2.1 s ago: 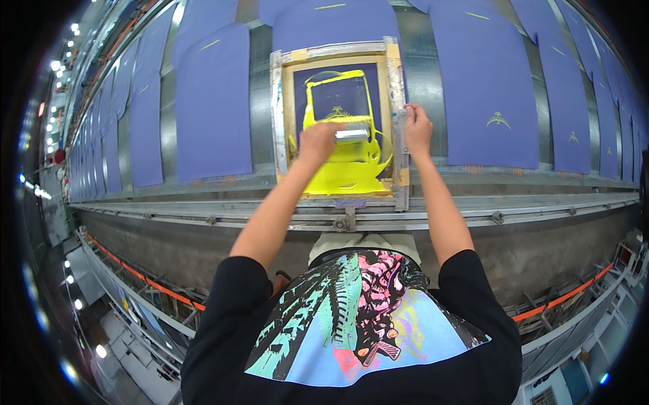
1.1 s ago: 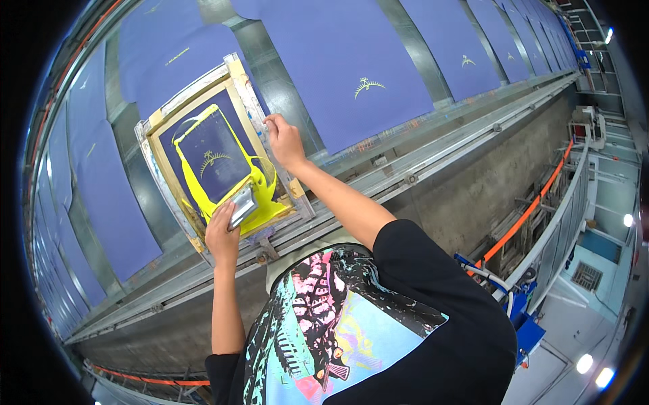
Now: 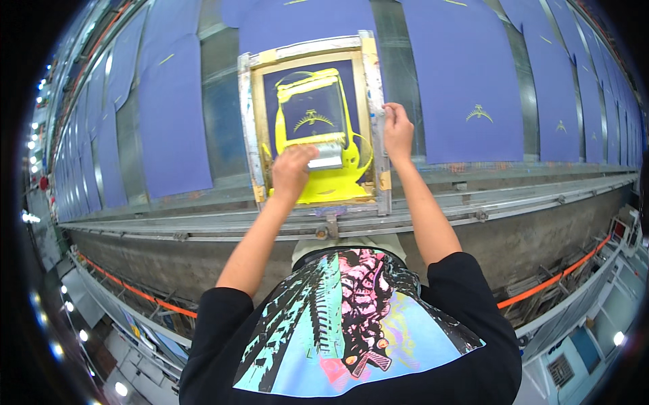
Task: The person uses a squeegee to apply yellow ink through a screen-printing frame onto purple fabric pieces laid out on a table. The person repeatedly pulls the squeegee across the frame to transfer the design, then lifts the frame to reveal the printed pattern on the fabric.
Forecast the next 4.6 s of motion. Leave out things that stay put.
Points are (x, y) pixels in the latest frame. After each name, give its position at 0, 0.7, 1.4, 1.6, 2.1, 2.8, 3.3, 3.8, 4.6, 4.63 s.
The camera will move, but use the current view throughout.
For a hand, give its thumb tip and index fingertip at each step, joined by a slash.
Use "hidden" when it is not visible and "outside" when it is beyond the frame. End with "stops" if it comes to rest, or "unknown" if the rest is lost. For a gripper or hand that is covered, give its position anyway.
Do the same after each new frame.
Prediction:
screen-printing frame: (316, 124) (320, 129) (331, 129) (312, 130) (310, 127) (312, 127) (310, 131) (338, 124) (324, 132) (322, 134)
metal-handled squeegee: (316, 153) (320, 122) (344, 170) (322, 172) (314, 191) (318, 155) (304, 82) (348, 159) (331, 167) (329, 170)
left hand: (301, 161)/(318, 151) (304, 127)/(317, 119) (334, 186)/(345, 166) (313, 186)/(322, 167) (303, 207)/(316, 189) (303, 158)/(317, 146) (291, 92)/(298, 81) (337, 169)/(350, 154) (323, 177)/(331, 162) (322, 180)/(330, 164)
right hand: (389, 107)/(387, 106) (391, 109)/(389, 108) (407, 113)/(403, 111) (384, 114)/(381, 113) (384, 109)/(381, 108) (389, 112)/(386, 111) (381, 113)/(379, 111) (410, 98)/(407, 97) (386, 117)/(383, 115) (385, 119)/(382, 118)

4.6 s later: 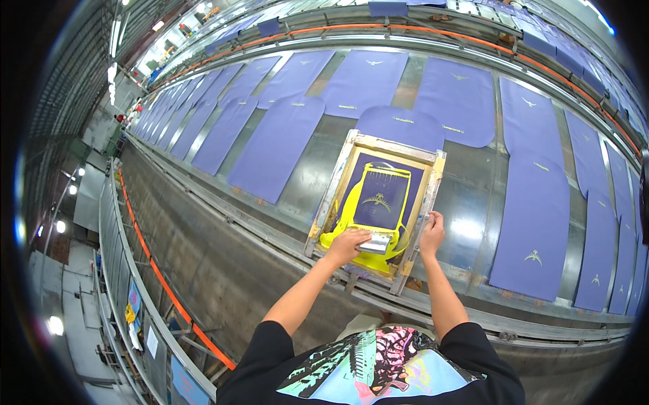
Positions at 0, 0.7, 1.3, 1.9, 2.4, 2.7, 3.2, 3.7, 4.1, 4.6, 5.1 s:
screen-printing frame: (376, 208) (377, 217) (376, 216) (374, 217) (407, 223) (384, 215) (364, 212) (360, 210) (368, 211) (357, 210) (385, 217)
metal-handled squeegee: (369, 240) (359, 262) (377, 223) (385, 191) (400, 258) (376, 251) (345, 251) (373, 170) (359, 232) (368, 180) (376, 250)
left hand: (360, 246)/(372, 236) (345, 268)/(363, 257) (363, 219)/(376, 218) (371, 191)/(384, 187) (382, 266)/(400, 254) (361, 259)/(379, 246) (333, 262)/(347, 249) (357, 176)/(367, 170) (348, 225)/(362, 224) (352, 178)/(365, 174) (360, 258)/(377, 245)
right hand: (434, 215)/(433, 213) (445, 222)/(442, 222) (444, 228)/(442, 227) (443, 225)/(440, 224) (477, 223)/(475, 222) (453, 224)/(451, 223) (433, 219)/(431, 217) (428, 218)/(426, 217) (434, 223)/(432, 222) (421, 216)/(420, 215) (455, 218)/(454, 216)

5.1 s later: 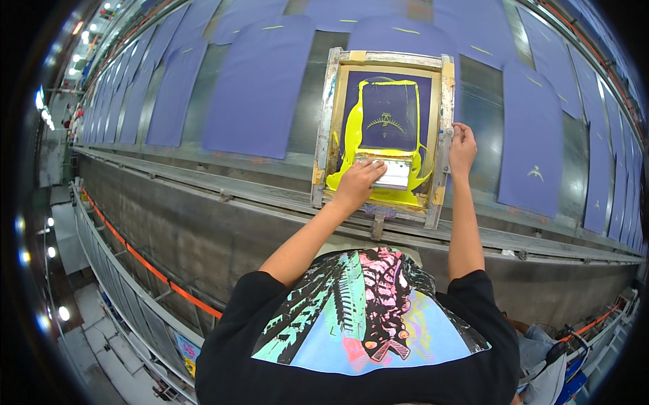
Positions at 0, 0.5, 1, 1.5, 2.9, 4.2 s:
screen-printing frame: (383, 135) (347, 127) (346, 117) (343, 113) (348, 115) (339, 104)
metal-handled squeegee: (383, 171) (346, 162) (338, 160) (348, 101) (349, 154) (340, 94)
left hand: (368, 182)/(383, 166) (336, 173)/(347, 158) (326, 167)/(341, 155) (331, 104)/(344, 97) (335, 165)/(350, 149) (324, 97)/(337, 91)
right hand: (456, 127)/(453, 126) (417, 126)/(414, 124) (420, 114)/(418, 113) (418, 111)/(415, 110) (425, 112)/(422, 111) (415, 103)/(413, 102)

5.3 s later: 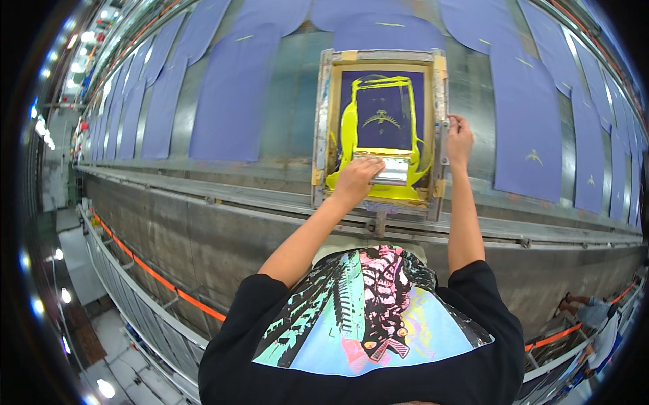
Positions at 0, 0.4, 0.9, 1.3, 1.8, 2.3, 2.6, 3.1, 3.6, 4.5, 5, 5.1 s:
screen-printing frame: (380, 132) (339, 131) (338, 125) (337, 128) (344, 128) (337, 129) (364, 135) (413, 156) (287, 141) (336, 96) (300, 121) (319, 123)
metal-handled squeegee: (382, 168) (342, 171) (332, 179) (332, 104) (343, 155) (336, 101) (366, 166) (419, 219) (281, 186) (336, 112) (298, 66) (318, 86)
left hand: (370, 178)/(383, 164) (331, 183)/(343, 167) (322, 191)/(332, 177) (319, 116)/(329, 109) (330, 151)/(341, 147) (320, 106)/(330, 101) (356, 169)/(367, 161) (397, 233)/(420, 211) (275, 197)/(282, 181) (323, 110)/(332, 105) (282, 74)/(292, 66) (300, 93)/(309, 84)
right hand: (451, 121)/(448, 120) (410, 126)/(406, 125) (405, 117)/(402, 116) (406, 118)/(404, 118) (413, 120)/(410, 119) (404, 117)/(401, 116) (434, 123)/(431, 122) (507, 157)/(500, 153) (357, 127)/(356, 126) (391, 91)/(389, 92) (378, 108)/(377, 108) (391, 114)/(389, 113)

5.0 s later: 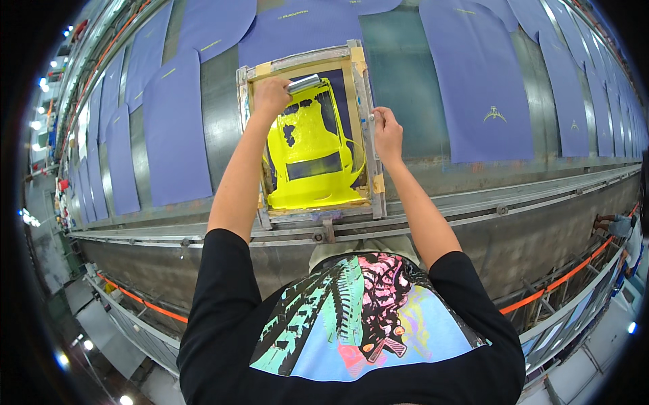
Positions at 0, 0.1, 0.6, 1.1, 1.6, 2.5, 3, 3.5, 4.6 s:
screen-printing frame: (311, 135) (329, 134) (354, 156) (405, 173) (447, 165) (473, 118) (474, 115) (472, 114) (418, 144)
metal-handled squeegee: (299, 85) (321, 100) (359, 196) (391, 205) (416, 194) (430, 157) (434, 152) (431, 154) (392, 174)
left hand: (287, 95)/(293, 85) (306, 109)/(313, 99) (351, 205)/(358, 193) (379, 211)/(390, 198) (406, 202)/(416, 191) (427, 160)/(430, 153) (432, 154)/(435, 148) (428, 155)/(432, 148) (385, 182)/(392, 172)
right hand: (379, 112)/(377, 112) (391, 114)/(389, 114) (415, 136)/(414, 134) (445, 162)/(441, 159) (466, 161)/(466, 158) (474, 134)/(475, 128) (475, 133)/(477, 127) (472, 134)/(474, 127) (434, 147)/(430, 141)

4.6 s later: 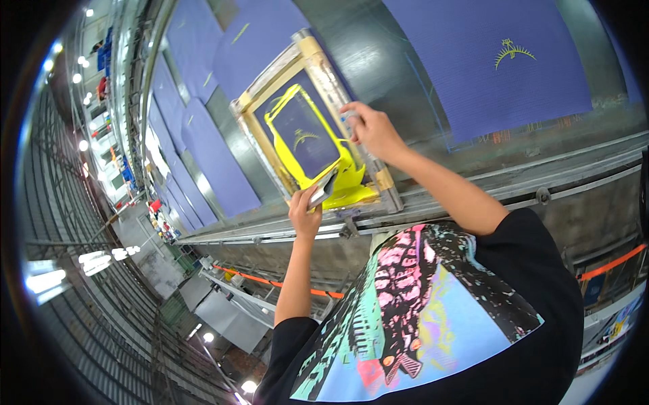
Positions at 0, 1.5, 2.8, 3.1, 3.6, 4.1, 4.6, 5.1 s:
screen-printing frame: (312, 137) (317, 172) (320, 181) (324, 172) (321, 189) (340, 174) (315, 182) (306, 187)
metal-handled squeegee: (320, 188) (303, 160) (288, 143) (327, 180) (291, 145) (356, 217) (339, 222) (324, 232)
left hand: (315, 204)/(314, 188) (310, 177)/(304, 163) (283, 155)/(286, 144) (318, 184)/(324, 176) (286, 156)/(289, 144) (353, 224)/(354, 215) (339, 234)/(336, 221) (328, 244)/(322, 232)
right hand: (351, 120)/(341, 114) (359, 130)/(358, 125) (363, 143)/(363, 139) (371, 134)/(371, 130) (363, 152)/(363, 147) (392, 129)/(391, 125) (362, 147)/(361, 143) (343, 146)/(342, 141)

